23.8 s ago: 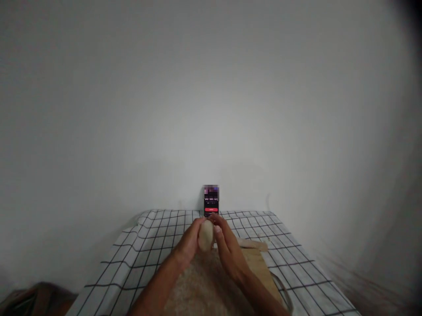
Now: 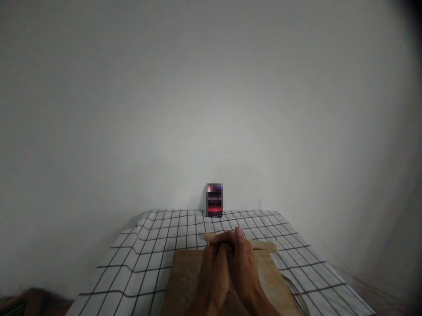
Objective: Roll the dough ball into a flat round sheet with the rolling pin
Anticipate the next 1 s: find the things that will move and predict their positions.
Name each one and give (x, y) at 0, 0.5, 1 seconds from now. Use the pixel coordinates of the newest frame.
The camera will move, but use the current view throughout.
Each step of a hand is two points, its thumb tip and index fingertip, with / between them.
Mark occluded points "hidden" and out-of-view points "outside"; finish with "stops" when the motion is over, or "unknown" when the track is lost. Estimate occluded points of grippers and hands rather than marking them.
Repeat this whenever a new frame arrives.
right hand: (238, 226)/(212, 244) (230, 226)/(210, 243) (227, 230)/(211, 232)

